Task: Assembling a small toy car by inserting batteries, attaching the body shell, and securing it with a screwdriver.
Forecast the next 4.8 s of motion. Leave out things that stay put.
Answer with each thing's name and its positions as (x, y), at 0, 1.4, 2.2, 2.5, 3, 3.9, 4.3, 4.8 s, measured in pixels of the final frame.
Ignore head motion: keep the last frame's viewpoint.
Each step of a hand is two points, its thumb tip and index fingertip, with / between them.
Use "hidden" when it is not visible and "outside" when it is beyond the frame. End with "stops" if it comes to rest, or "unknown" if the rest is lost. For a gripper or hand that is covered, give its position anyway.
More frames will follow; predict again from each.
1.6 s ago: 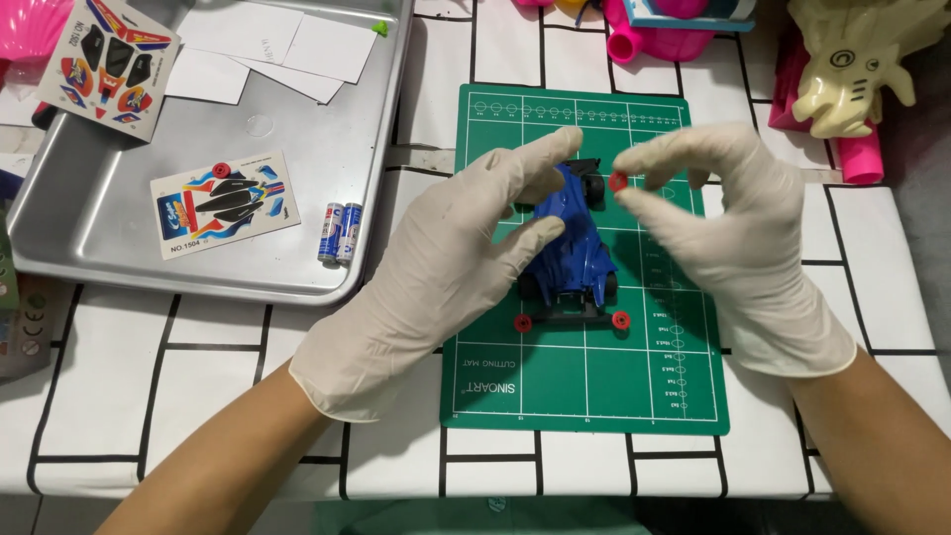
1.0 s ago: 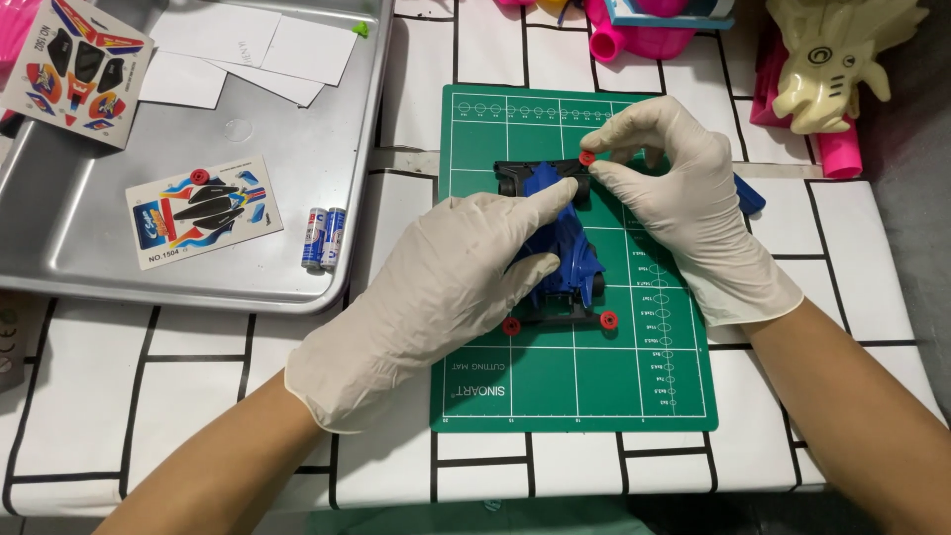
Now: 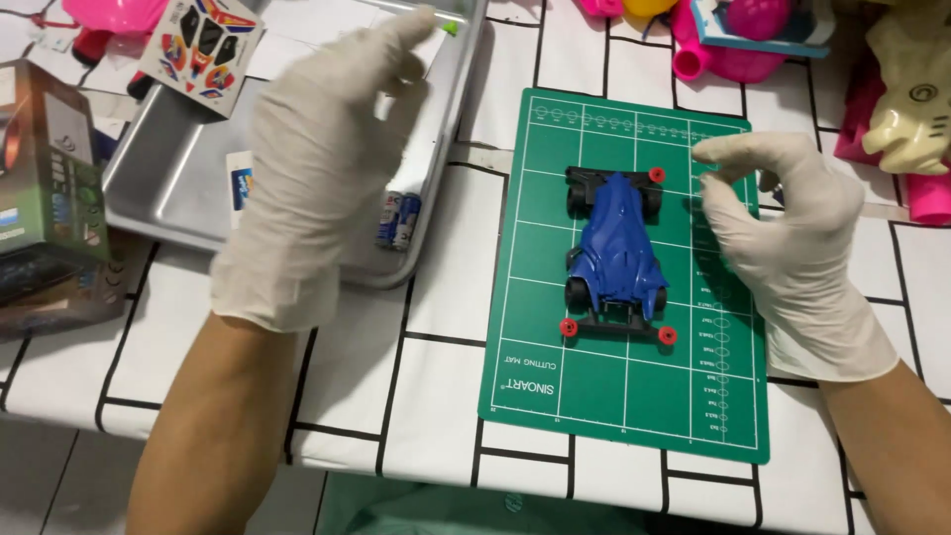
small red roller: hidden hidden (493, 128) (560, 155) (575, 159) stops
left hand: (415, 68)/(431, 6) (265, 149)/(292, 128) (477, 143)/(506, 90) (541, 154)/(588, 113) (554, 166)/(600, 116) (553, 167)/(596, 120) stops
right hand: (718, 160)/(714, 148) (753, 175)/(745, 164) (751, 175)/(749, 166) (745, 171)/(744, 171) (745, 171)/(746, 178) (751, 178)/(742, 178) (745, 176)/(742, 181) (743, 176)/(741, 182)

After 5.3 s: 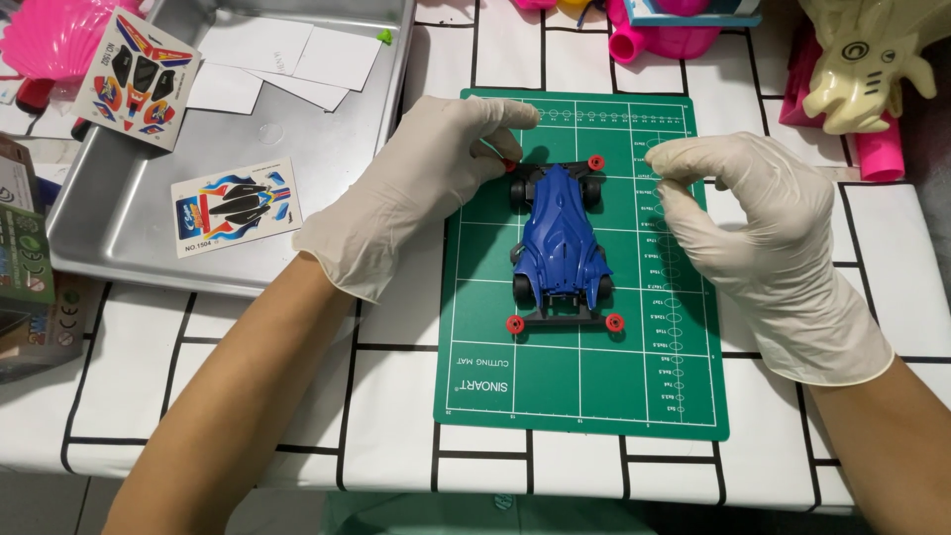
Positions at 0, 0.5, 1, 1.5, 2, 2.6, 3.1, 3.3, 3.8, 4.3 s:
left hand: (495, 164)/(533, 122) (498, 165)/(534, 120) (509, 173)/(527, 113) (500, 166)/(534, 117) (503, 167)/(533, 116) (503, 167)/(536, 116) (461, 124)/(483, 82) (359, 118)/(378, 95) (244, 168)/(254, 154) (246, 177)/(279, 166)
right hand: (668, 156)/(664, 166) (668, 156)/(661, 166) (667, 153)/(663, 162) (669, 154)/(664, 165) (669, 154)/(667, 165) (671, 152)/(667, 166) (686, 149)/(676, 156) (683, 154)/(677, 152) (682, 159)/(679, 155) (730, 135)/(715, 140)

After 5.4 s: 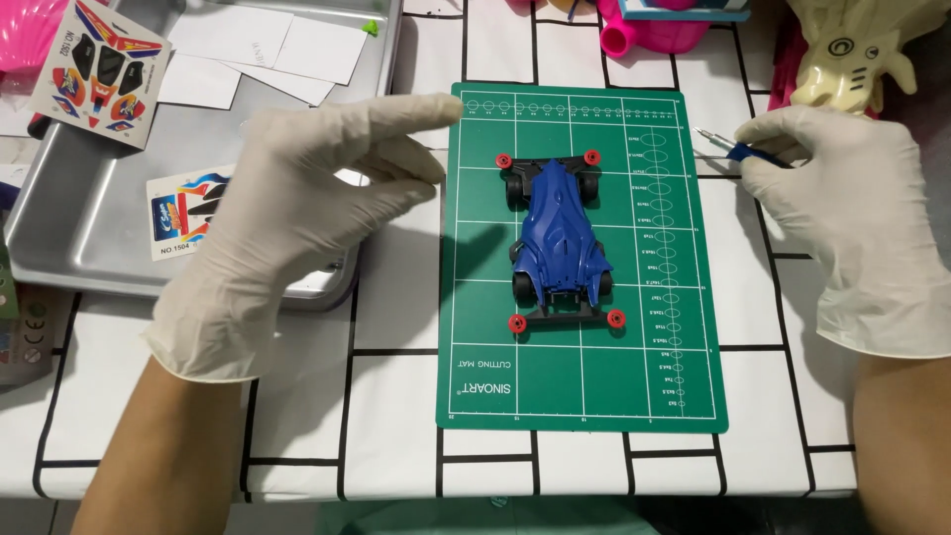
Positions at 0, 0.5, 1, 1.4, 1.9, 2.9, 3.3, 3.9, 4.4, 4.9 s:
blue-handled screwdriver: (758, 155) (676, 228) (608, 271) (605, 270) (626, 265) (636, 285) (634, 285) (592, 298) (562, 302) (553, 306)
tiny metal screw: hidden hidden (541, 268) (539, 268) (544, 271) hidden hidden (517, 315) (506, 320) (502, 321)
left hand: (431, 184)/(447, 115) (533, 267)/(559, 163) (541, 279)/(575, 189) (531, 277)/(576, 193) (523, 280)/(586, 204) (542, 294)/(613, 218) (544, 310)/(615, 223) (495, 309)/(497, 320) (484, 310)/(493, 326) (490, 328)/(522, 324)
right hand: (756, 163)/(741, 140) (668, 226)/(645, 200) (623, 274)/(587, 248) (620, 269)/(587, 248) (606, 273)/(614, 224) (630, 279)/(659, 214) (622, 281)/(652, 211) (589, 302)/(604, 235) (558, 305)/(559, 248) (551, 308)/(542, 260)

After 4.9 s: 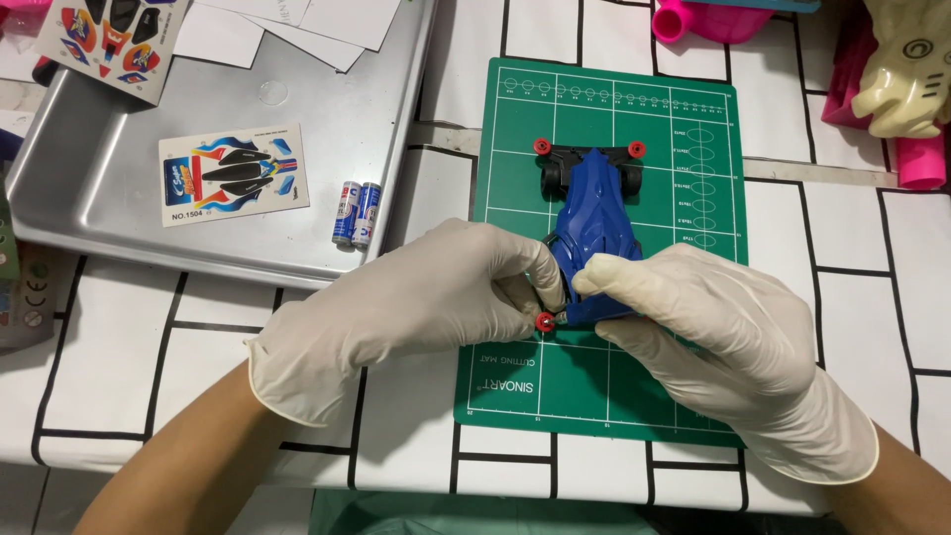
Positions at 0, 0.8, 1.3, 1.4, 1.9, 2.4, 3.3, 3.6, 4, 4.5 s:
blue-handled screwdriver: (596, 309) (583, 318) (575, 321) (572, 321) (556, 324) hidden hidden hidden hidden (604, 317)
left hand: (523, 326)/(556, 323) (539, 325)/(548, 335) (533, 327)/(546, 337) (532, 327)/(547, 337) (540, 326)/(543, 334) (534, 326)/(536, 331) (540, 324)/(547, 333) stops
right hand: (598, 312)/(596, 260) (617, 301)/(585, 280) (591, 307)/(588, 286) (589, 303)/(586, 289) (581, 324)/(560, 311) (574, 325)/(550, 317) (586, 330)/(559, 315) (596, 328)/(560, 316) (584, 330)/(557, 304) (598, 312)/(604, 269)

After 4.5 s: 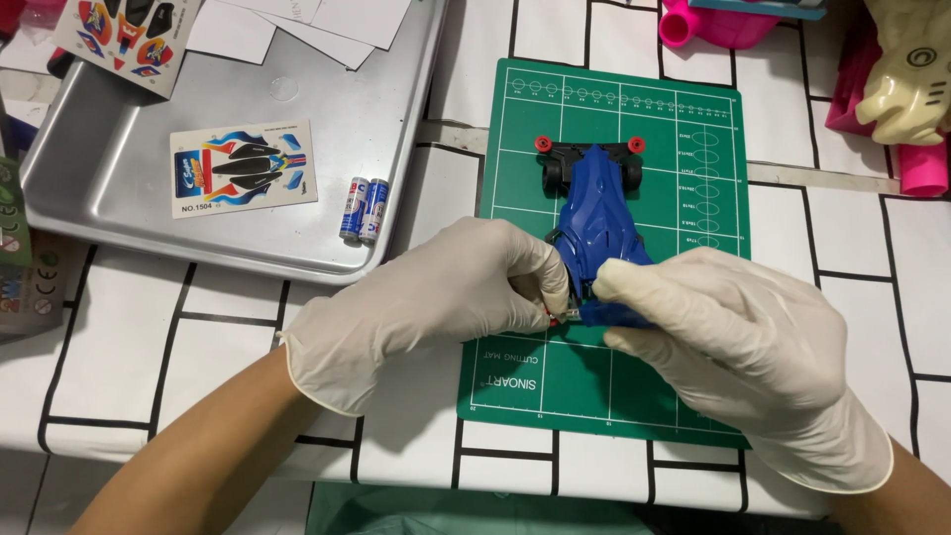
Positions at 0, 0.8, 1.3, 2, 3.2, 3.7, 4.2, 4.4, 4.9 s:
blue-handled screwdriver: (609, 314) (757, 239) (761, 226) (770, 222) (754, 274) (747, 278) (719, 279) (723, 280) (729, 279)
left hand: (544, 322)/(553, 329) (351, 110)/(363, 110) (263, 151)/(285, 136) (442, 171)/(457, 106) (626, 297)/(658, 190) (640, 286)/(658, 183) (631, 285)/(665, 204) (626, 284)/(672, 215) (633, 299)/(676, 221)
right hand: (603, 309)/(611, 266) (744, 251)/(737, 208) (747, 232)/(741, 197) (822, 226)/(840, 168) (754, 293)/(774, 223) (739, 297)/(726, 237) (723, 307)/(712, 232) (714, 298)/(782, 219) (715, 284)/(783, 210)

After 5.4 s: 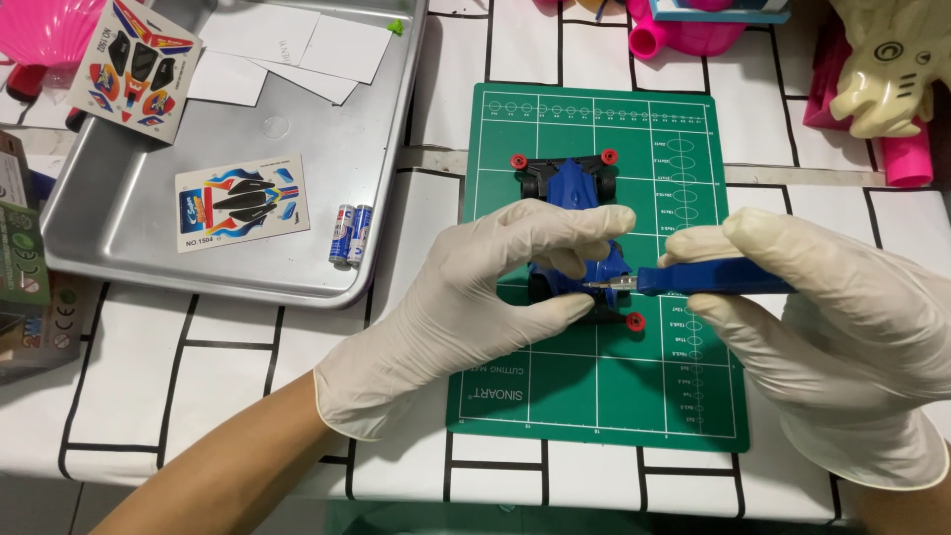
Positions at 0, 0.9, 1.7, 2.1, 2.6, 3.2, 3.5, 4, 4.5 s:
blue-handled screwdriver: (695, 278) (674, 299) (669, 302) (673, 307) (672, 310) (672, 308) (672, 315) (674, 311) (667, 318)
tiny metal screw: (587, 284) (643, 320) (641, 324) stops
left hand: (591, 300)/(613, 225) (599, 336)/(632, 252) (608, 332)/(635, 240) (613, 328)/(636, 242) stops
right hand: (685, 289)/(733, 210) (680, 275)/(660, 254) (669, 285)/(650, 263) (702, 284)/(665, 269) (715, 303)/(671, 272) (724, 313)/(665, 263) (664, 303)/(750, 342) (731, 312)/(666, 267) (646, 308)/(678, 327)

